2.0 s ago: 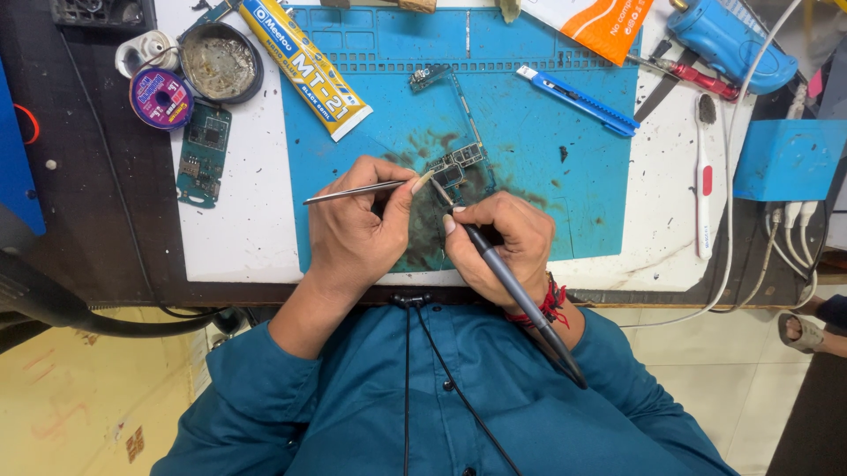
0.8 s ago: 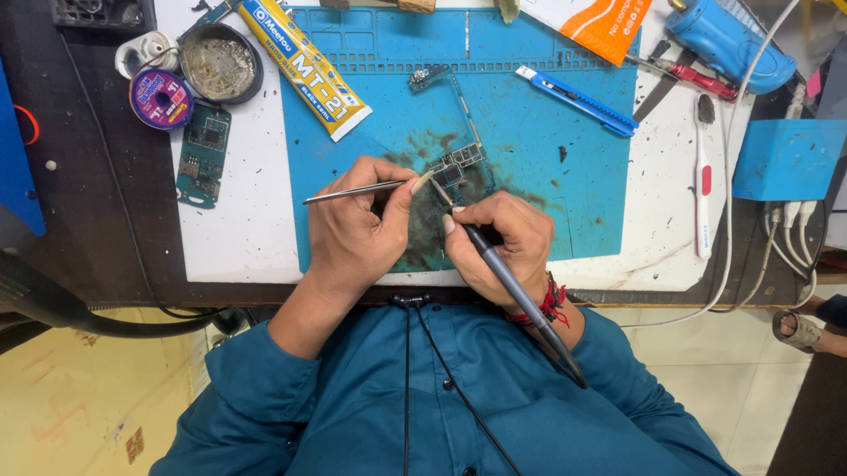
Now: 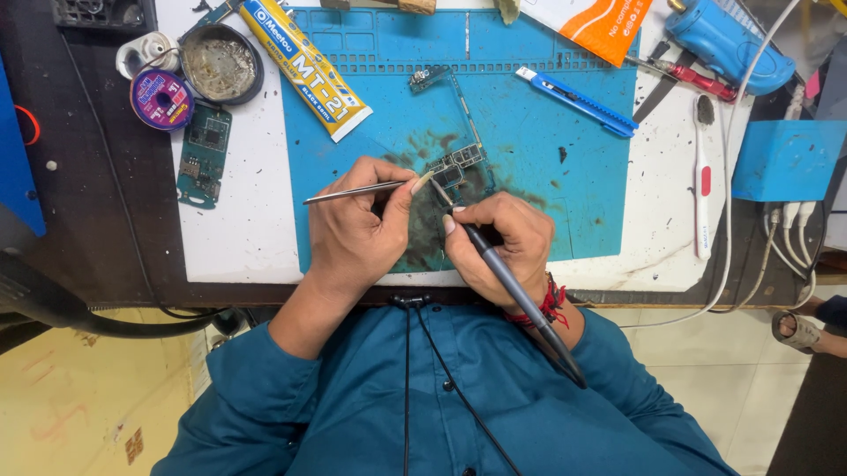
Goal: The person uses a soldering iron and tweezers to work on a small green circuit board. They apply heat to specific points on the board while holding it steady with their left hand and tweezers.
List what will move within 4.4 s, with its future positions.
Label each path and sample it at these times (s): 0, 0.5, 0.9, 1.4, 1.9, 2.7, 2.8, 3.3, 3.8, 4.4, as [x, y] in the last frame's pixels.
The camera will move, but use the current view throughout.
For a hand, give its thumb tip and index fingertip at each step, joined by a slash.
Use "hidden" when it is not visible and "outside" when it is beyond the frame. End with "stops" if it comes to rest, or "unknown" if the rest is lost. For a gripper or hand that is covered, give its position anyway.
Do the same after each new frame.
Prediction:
grey soldering iron: [503, 274] [504, 274] [515, 274] [505, 266] [539, 272] [507, 260] [506, 260] [513, 266] [493, 262] [490, 259]
metal tweezers: [364, 190] [365, 191] [367, 188] [353, 193] [356, 198] [363, 185] [363, 186] [315, 187] [338, 182] [342, 182]
L-shaped green circuit board with dark chips: [457, 160] [458, 161] [458, 160] [451, 173] [439, 185] [433, 165] stops
left hand: [416, 178]/[403, 182] [416, 178]/[405, 182] [415, 177]/[403, 181] [412, 184]/[399, 177] [412, 186]/[401, 177] [413, 174]/[402, 175] [413, 174]/[403, 175] [384, 174]/[375, 172] [395, 170]/[388, 171] [394, 170]/[389, 173]
right hand: [423, 188]/[438, 185] [423, 189]/[440, 185] [437, 185]/[455, 181] [452, 204]/[479, 156] [491, 206]/[500, 183] [434, 191]/[447, 182] [434, 189]/[446, 180] [444, 200]/[459, 190] [416, 195]/[431, 182] [414, 191]/[427, 176]

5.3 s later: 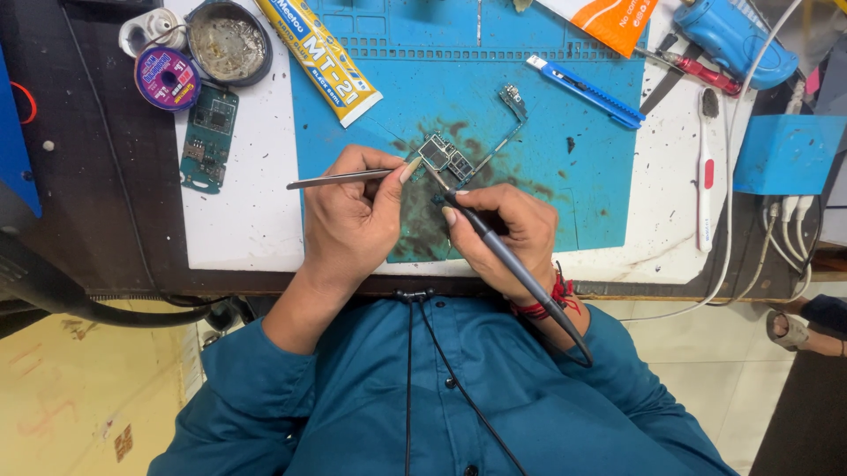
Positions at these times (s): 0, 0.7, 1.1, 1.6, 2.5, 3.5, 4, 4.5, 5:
grey soldering iron: [503, 253] [502, 259] [502, 259] [507, 255] [499, 270] [496, 271] [494, 264] [515, 247] [549, 236]
metal tweezers: [352, 177] [350, 178] [351, 177] [352, 176] [429, 80] stops
L-shaped green circuit board with dark chips: [445, 157] [445, 157] [445, 157] [446, 159] [445, 177] [454, 172] [447, 148] [447, 148] [417, 102]
long green circuit board with silver slots: hidden hidden hidden hidden hidden [245, 9] outside [378, 108] [467, 190]
left hand: [405, 166]/[398, 170] [405, 163]/[398, 169] [405, 164]/[397, 169] [404, 164]/[397, 169] [323, 75]/[295, 31] unknown
right hand: [422, 186]/[438, 168] [421, 192]/[435, 171] [420, 190]/[435, 173] [451, 207]/[463, 190] [446, 217]/[462, 184] [441, 219]/[462, 178] [448, 218]/[471, 181] [467, 218]/[508, 169] [500, 208]/[559, 166]

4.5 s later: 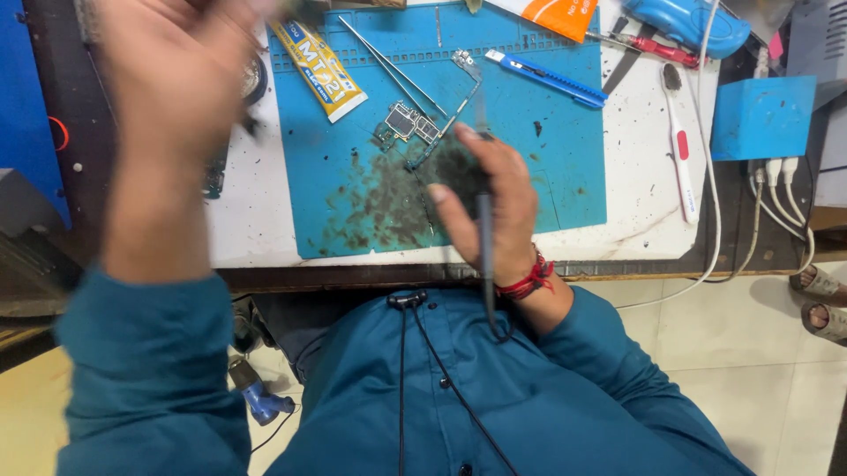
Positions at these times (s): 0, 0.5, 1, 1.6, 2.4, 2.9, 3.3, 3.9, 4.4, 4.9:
grey soldering iron: [484, 212] [517, 201] [513, 212] [490, 213] [539, 207] [533, 218] [536, 232] [508, 233] [487, 231] [480, 231]
L-shaped green circuit board with dark chips: [412, 124] [392, 95] stops
long green circuit board with silver slots: [351, 93] [438, 165] [437, 166] [436, 169] [440, 157] [427, 155] [437, 163] [406, 166] [397, 161] [396, 160]
left hand: [255, 6]/outside [399, 161]/[397, 110] [363, 205]/[357, 155] [377, 207]/[371, 175] [381, 208]/[374, 167] [430, 222]/[430, 185] [420, 178]/[442, 146] [388, 193]/[402, 172] stops
right hand: [440, 191]/[468, 136] [470, 180]/[517, 133] [480, 184]/[502, 137] [451, 186]/[474, 146] [517, 184]/[538, 134] [502, 181]/[522, 158] [502, 189]/[514, 180] [461, 197]/[467, 186] [442, 199]/[451, 193] [432, 198]/[442, 192]

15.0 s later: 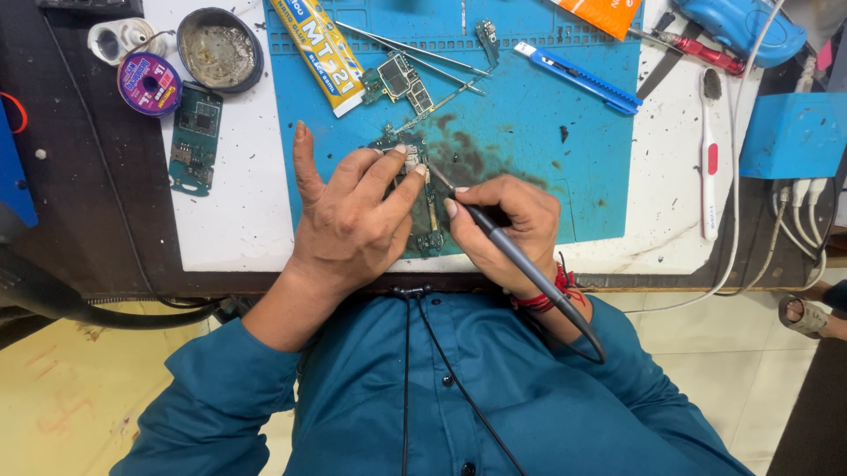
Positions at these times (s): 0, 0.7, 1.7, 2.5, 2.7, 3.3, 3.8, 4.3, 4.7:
grey soldering iron: [506, 245] [506, 245] [508, 246] [507, 245] [507, 245] [506, 247] [577, 203] [567, 222] [521, 245]
right hand: [452, 202]/[464, 197] [455, 203]/[465, 196] [455, 203]/[465, 199] [454, 203]/[465, 198] [455, 203]/[465, 199] [453, 206]/[465, 200] [527, 146]/[538, 143] [521, 167]/[528, 156] [473, 203]/[485, 187]

